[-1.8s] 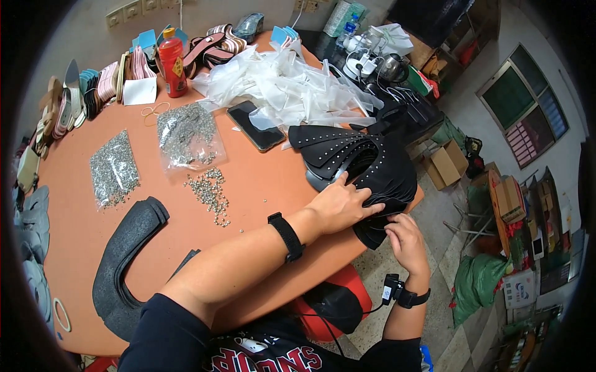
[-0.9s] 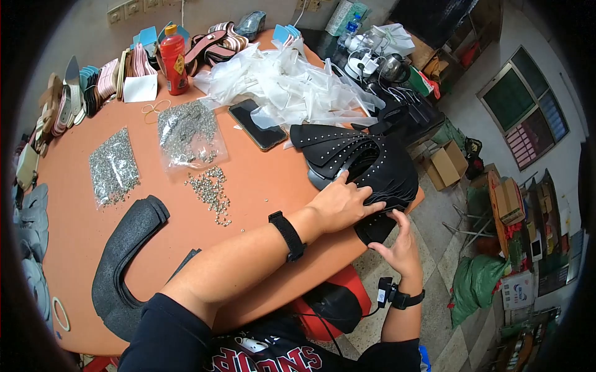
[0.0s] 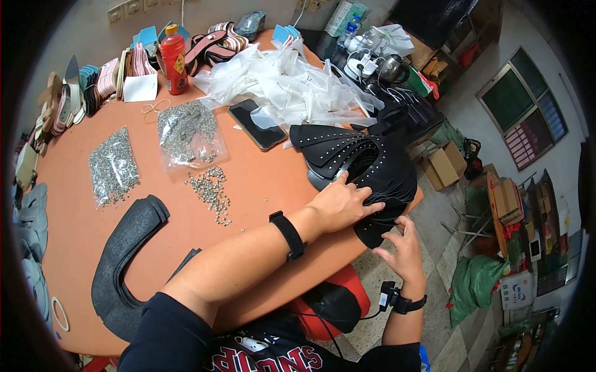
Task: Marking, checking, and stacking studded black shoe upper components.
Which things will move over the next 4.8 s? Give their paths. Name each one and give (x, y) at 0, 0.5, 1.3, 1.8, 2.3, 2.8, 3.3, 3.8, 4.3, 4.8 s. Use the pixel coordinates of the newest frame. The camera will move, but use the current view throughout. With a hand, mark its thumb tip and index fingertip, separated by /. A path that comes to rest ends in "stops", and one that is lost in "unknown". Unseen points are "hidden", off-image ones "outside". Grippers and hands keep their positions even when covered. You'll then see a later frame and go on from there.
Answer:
stack of studded black shoe uppers: (374, 171) (375, 172) (376, 171) (379, 170) (378, 169) (378, 163) (379, 158) (379, 158) (364, 119) (147, 87)
left hand: (360, 210)/(380, 205) (360, 210)/(381, 205) (360, 210)/(380, 205) (363, 225)/(381, 206) (368, 214)/(375, 205) (376, 198)/(382, 191) (375, 202)/(387, 192) (367, 206)/(380, 177) (297, 110)/(307, 122) (64, 101)/(120, 119)
right hand: (374, 254)/(386, 237) (380, 249)/(383, 236) (387, 220)/(394, 220) (386, 223)/(392, 222) (413, 220)/(410, 222) (418, 194)/(387, 187) (411, 178)/(390, 152) (409, 157)/(386, 132) (389, 107)/(353, 91) (201, 67)/(134, 120)

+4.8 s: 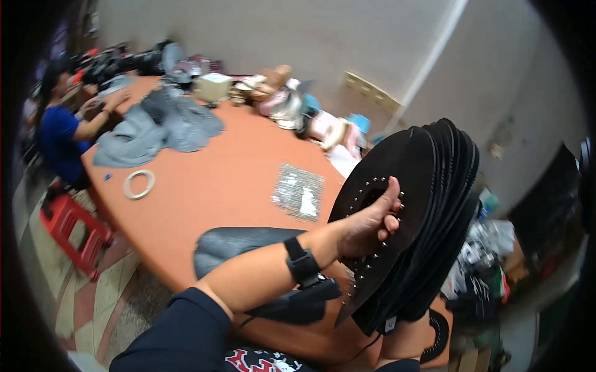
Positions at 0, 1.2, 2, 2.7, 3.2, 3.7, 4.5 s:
stack of studded black shoe uppers: (419, 214) (130, 186) (129, 178) (155, 208) (160, 210) (166, 212) (184, 165)
stack of plain dark grey U-shaped pieces: (223, 256) (223, 256) (231, 253) (253, 304) stops
flat studded black U-shaped upper: (440, 335) (440, 335) (440, 335) (440, 335) (442, 337) (444, 335) (414, 326)
left hand: (393, 175)/(397, 211) (94, 193)/(137, 149) (101, 164)/(137, 140) (117, 162)/(173, 139) unknown
right hand: (433, 221)/(392, 213) (213, 267)/(207, 246) (270, 260)/(277, 227) (387, 354)/(407, 337) (407, 371)/(410, 368) (420, 364)/(419, 365) (213, 247)/(253, 167)

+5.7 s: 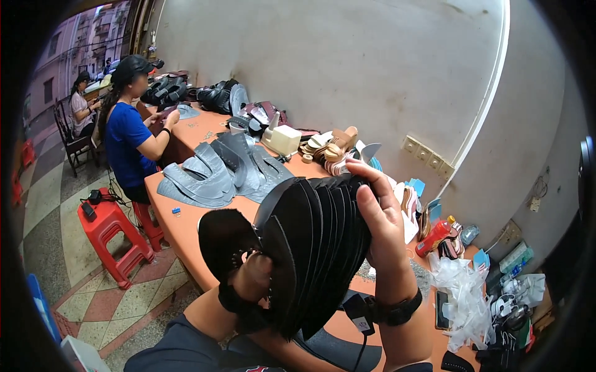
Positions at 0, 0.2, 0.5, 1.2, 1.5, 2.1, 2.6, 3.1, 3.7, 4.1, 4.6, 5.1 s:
stack of studded black shoe uppers: (303, 249) (300, 252) (297, 250) (273, 232) (272, 236) (280, 239) (283, 239) (291, 239) (320, 244) (364, 245) (380, 251) (380, 249)
left hand: (276, 256)/(299, 243) (269, 246)/(305, 238) (265, 234)/(312, 235) (218, 208)/(298, 189) (237, 212)/(284, 186) (243, 208)/(293, 193) (252, 200)/(300, 189) (267, 210)/(309, 201) (286, 213)/(325, 206) (320, 216)/(357, 212) (347, 215)/(386, 220) (349, 212)/(392, 222)
right hand: (360, 188)/(355, 159) (346, 178)/(334, 171) (345, 174)/(327, 158) (308, 304)/(311, 266) (322, 299)/(323, 269) (319, 303)/(336, 276) (324, 304)/(339, 279) (322, 315)/(339, 286) (356, 308)/(360, 291) (379, 311)/(387, 296) (385, 311)/(398, 296) (380, 310)/(392, 295)

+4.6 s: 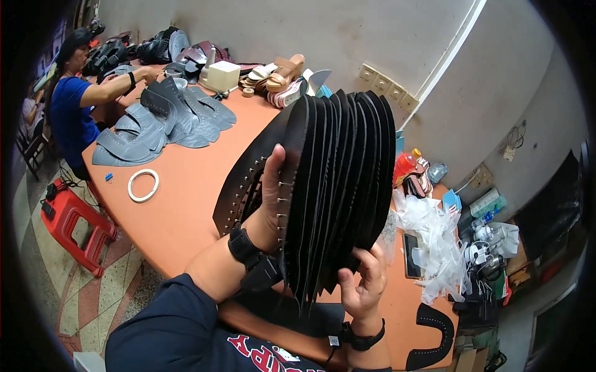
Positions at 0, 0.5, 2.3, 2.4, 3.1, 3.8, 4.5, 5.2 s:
left hand: (270, 145)/(325, 149) (273, 141)/(333, 151) (266, 144)/(335, 154) (264, 146)/(333, 153) (263, 148)/(330, 151) (268, 147)/(329, 150) (268, 149)/(331, 147) (257, 149)/(343, 151)
right hand: (338, 269)/(353, 248) (332, 266)/(345, 246) (327, 264)/(341, 241) (315, 271)/(342, 241) (337, 261)/(342, 243) (334, 262)/(338, 246) (335, 262)/(339, 244) (342, 262)/(342, 244)

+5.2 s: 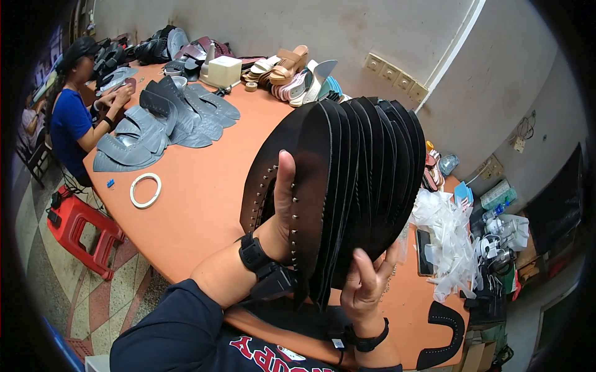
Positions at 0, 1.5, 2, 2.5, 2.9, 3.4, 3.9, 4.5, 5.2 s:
right hand: (354, 266)/(354, 250) (341, 269)/(337, 250) (331, 278)/(338, 253) (336, 274)/(331, 256) (335, 272)/(333, 253) (344, 263)/(337, 256) (343, 270)/(333, 254) (336, 271)/(333, 253) (333, 287)/(391, 236)

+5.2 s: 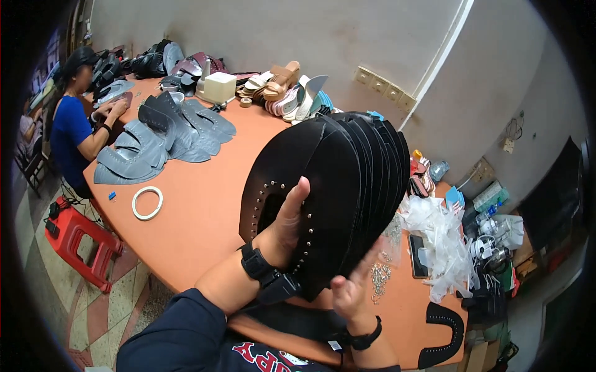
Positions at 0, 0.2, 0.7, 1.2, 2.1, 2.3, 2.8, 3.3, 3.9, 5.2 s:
stack of studded black shoe uppers: (332, 197) (309, 181) (159, 208) (145, 202) (174, 238) (204, 244) (260, 253) (259, 255) (249, 258) (258, 264)
stack of plain dark grey U-shaped pieces: (284, 318) (284, 318) (268, 282) (270, 280) (336, 266) stops
left hand: (302, 172)/(348, 183) (258, 156)/(311, 160) (97, 226)/(161, 198) (93, 192)/(128, 151) (187, 247)/(228, 215) (214, 215)/(233, 205) (287, 198)/(296, 206) (289, 205)/(302, 221) (281, 280)/(273, 238) (241, 228)/(244, 226)
right hand: (330, 286)/(382, 237) (363, 274)/(391, 225) (287, 330)/(300, 299) (287, 330)/(296, 293) (242, 362)/(245, 275) (251, 313)/(252, 258) (302, 264)/(293, 253) (296, 264)/(294, 250) (301, 264)/(298, 249) (249, 220)/(251, 230)

